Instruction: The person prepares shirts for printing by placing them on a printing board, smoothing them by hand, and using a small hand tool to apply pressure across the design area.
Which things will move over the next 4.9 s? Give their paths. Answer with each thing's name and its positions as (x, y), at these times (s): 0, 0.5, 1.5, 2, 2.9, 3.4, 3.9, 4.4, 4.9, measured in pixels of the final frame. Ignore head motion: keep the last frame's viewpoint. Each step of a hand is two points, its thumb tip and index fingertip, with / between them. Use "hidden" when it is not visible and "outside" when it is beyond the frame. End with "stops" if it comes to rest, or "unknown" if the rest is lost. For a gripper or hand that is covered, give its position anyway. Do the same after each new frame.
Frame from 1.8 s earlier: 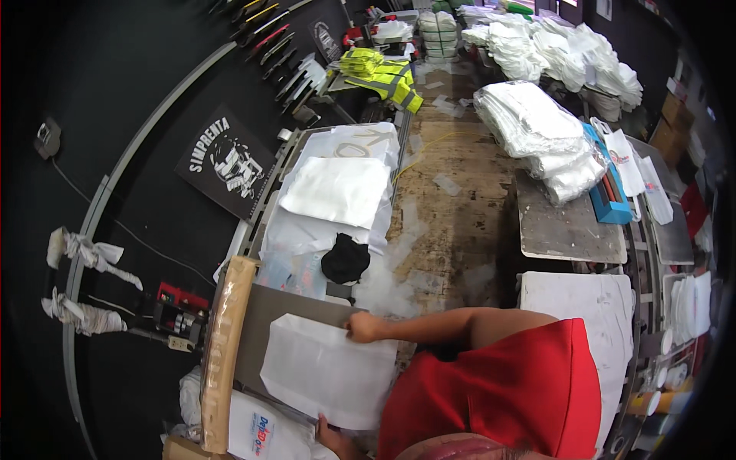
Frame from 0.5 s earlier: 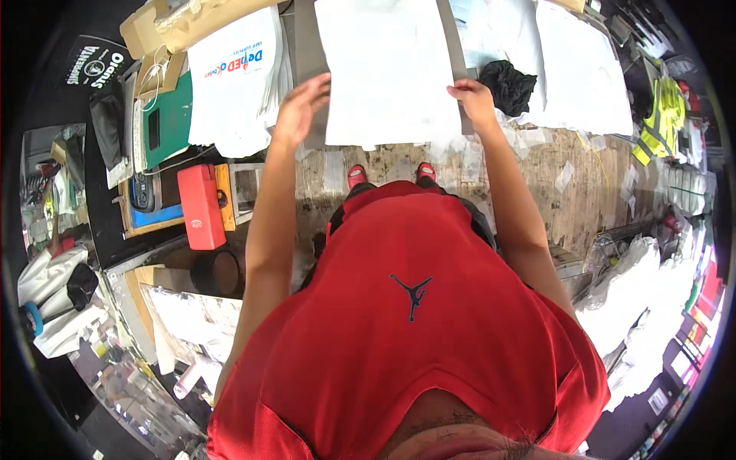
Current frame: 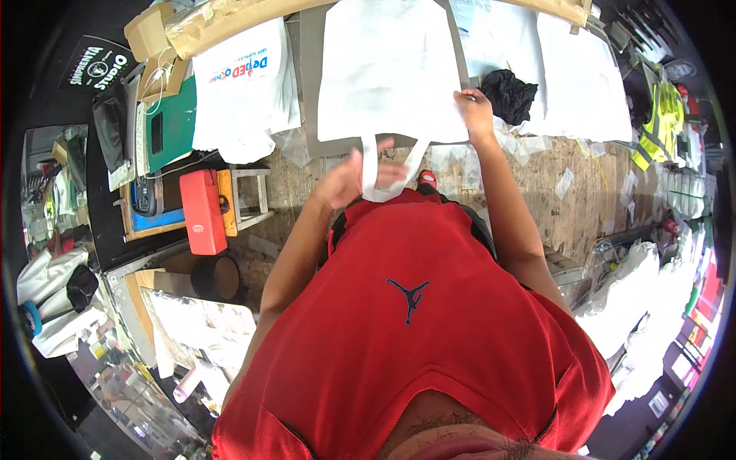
white tote bag: (389, 71) (393, 75) (387, 76) (384, 75) hidden hidden hidden hidden (389, 93)
red heat press lid with handle: (247, 16) (247, 16) (247, 16) (356, 15) (439, 32) (429, 23) (431, 25) (417, 42) (417, 42)
clear transfer film with logo: hidden hidden hidden hidden (470, 60) (463, 60) (474, 44) (535, 115) (485, 196)
left hand: (344, 141)/(391, 140) (338, 144)/(338, 149) (331, 151)/(323, 149) unknown
right hand: (454, 90)/(457, 91) (454, 91)/(460, 89) (452, 96)/(461, 97) (447, 95)/(456, 96) (496, 57)/(504, 62) (493, 58)/(500, 58) (497, 42)/(497, 41) (561, 126)/(580, 119) (481, 173)/(474, 167)

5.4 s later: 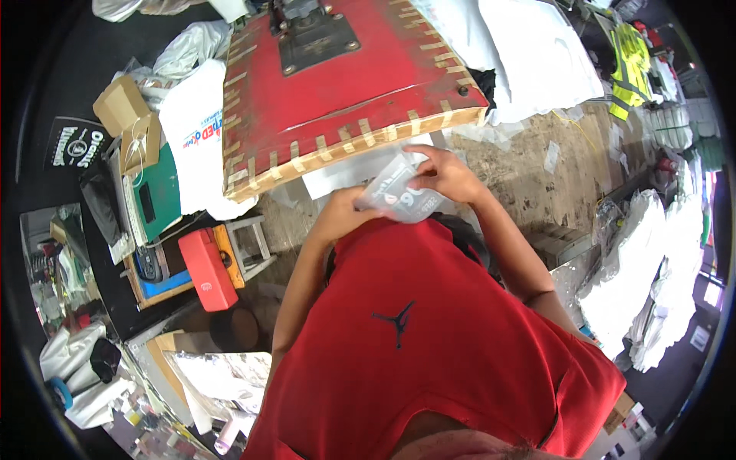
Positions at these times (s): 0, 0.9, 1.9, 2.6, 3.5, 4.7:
clear transfer film with logo: (400, 191) (362, 152) (361, 156) (339, 101) (348, 93) (346, 93)
left hand: (378, 215)/(376, 195) (295, 117)/(284, 117) (317, 168)/(296, 160) (282, 129)/(278, 132) (365, 132)/(349, 108) (366, 134)/(347, 108)
right hand: (416, 185)/(415, 177) (406, 72)/(407, 56) (395, 111)/(394, 96) (396, 79)/(394, 73) (405, 86)/(391, 80) (380, 123)/(388, 94)

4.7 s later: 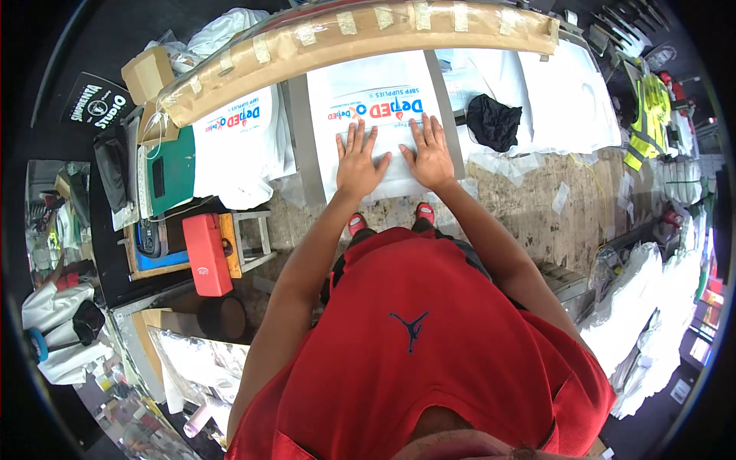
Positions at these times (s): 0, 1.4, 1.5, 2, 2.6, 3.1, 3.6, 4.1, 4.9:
left hand: (388, 153)/(373, 125) (403, 126)/(395, 101) (404, 126)/(395, 101) (406, 122)/(397, 98) (408, 121)/(408, 90) (404, 121)/(405, 93) (390, 122)/(400, 102) (387, 125)/(396, 104) (388, 120)/(400, 98)
right hand: (403, 144)/(415, 117) (403, 146)/(420, 115) (403, 145)/(420, 115) (405, 147)/(419, 116) (405, 143)/(420, 115) (450, 200)/(440, 171) unknown

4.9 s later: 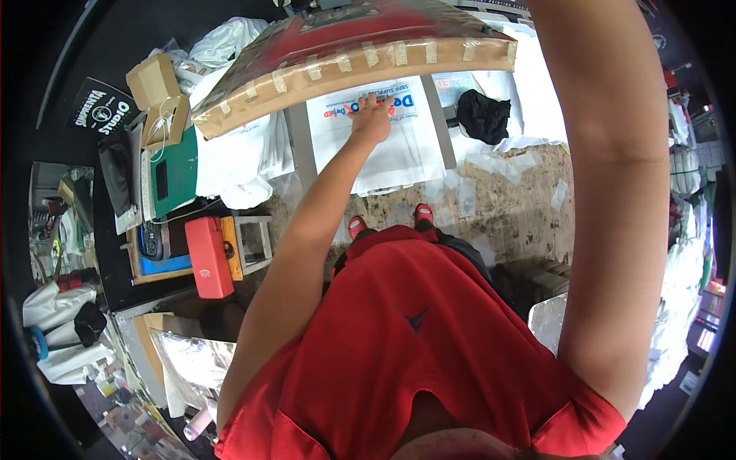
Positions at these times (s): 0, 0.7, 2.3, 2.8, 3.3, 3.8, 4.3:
red heat press lid with handle: (351, 44) (356, 41) hidden (345, 36) (368, 68) (386, 95) (381, 101)
left hand: (381, 116)/(391, 96) (404, 114)/(402, 90) (373, 112)/(375, 86) (375, 121)/(375, 99) (412, 231)/(426, 196) (394, 159)/(388, 111) (402, 161)/(395, 112)
right hand: (544, 27)/outside (543, 12)/outside unknown

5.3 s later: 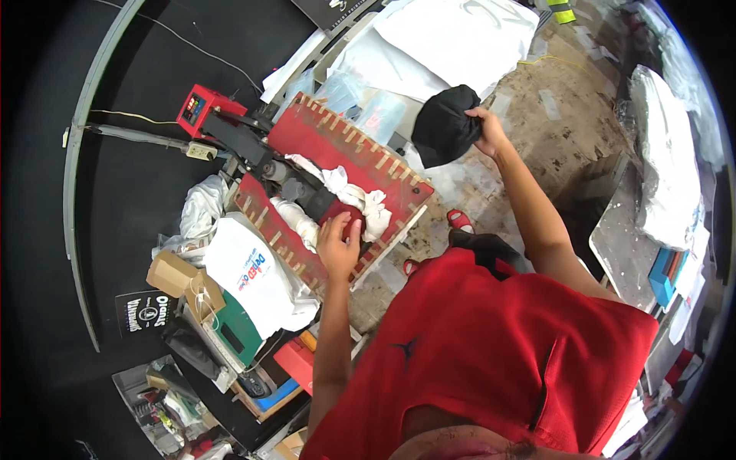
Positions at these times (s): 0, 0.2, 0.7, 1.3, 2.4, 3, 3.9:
black cloth wad: (446, 125) (448, 137) (403, 212) (396, 196) (347, 233) (364, 242) (353, 239)
left hand: (360, 218)/(349, 208) (394, 215)/(387, 192) (394, 216)/(382, 193) (401, 215)/(383, 189) (353, 238)/(334, 211) (302, 182)/(279, 184) (299, 173)/(296, 191)
right hand: (465, 109)/(456, 107) (466, 115)/(447, 119) (415, 174)/(415, 167) (398, 219)/(397, 160) (358, 241)/(336, 212) (366, 254)/(344, 229) (359, 249)/(340, 220)

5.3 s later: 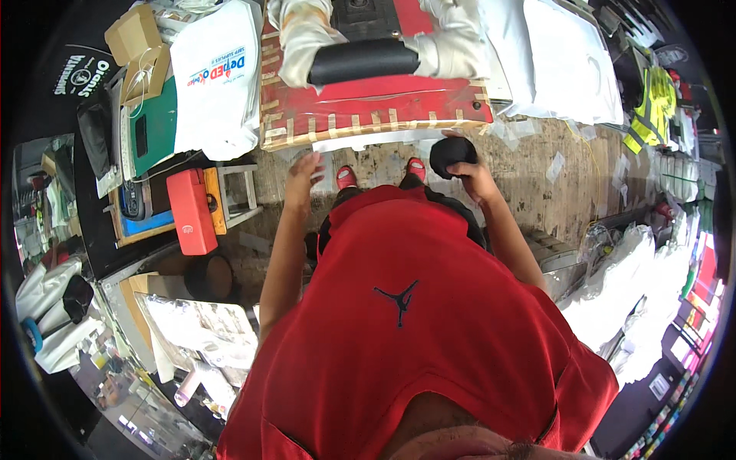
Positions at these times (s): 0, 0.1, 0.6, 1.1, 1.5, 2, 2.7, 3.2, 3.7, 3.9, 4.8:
white tote bag: (374, 140) (371, 139) (377, 145) (359, 135) (373, 131) (364, 119) (357, 85) stops
black cloth wad: (452, 156) (449, 151) (450, 186) (408, 122) (414, 112) (421, 100) (430, 103) (388, 94) (335, 88) (336, 78) (416, 69)
left hand: (314, 151)/(320, 154) (315, 145)/(318, 149) (319, 175)/(315, 178) (383, 160)/(375, 136) (384, 162)/(374, 134) (382, 159)/(374, 136) (376, 162)/(373, 139) (367, 171)/(364, 150) (361, 175)/(353, 142) (357, 173)/(351, 145) (352, 153)/(332, 129)
right hand: (453, 166)/(446, 136) (450, 158)/(442, 135) (442, 189)/(447, 168) (403, 116)/(406, 101) (415, 90)/(410, 70) (416, 98)/(415, 85) (422, 108)/(414, 92) (386, 103)/(379, 91) (336, 93)/(327, 82) (335, 86)/(326, 74) (410, 66)/(407, 58)

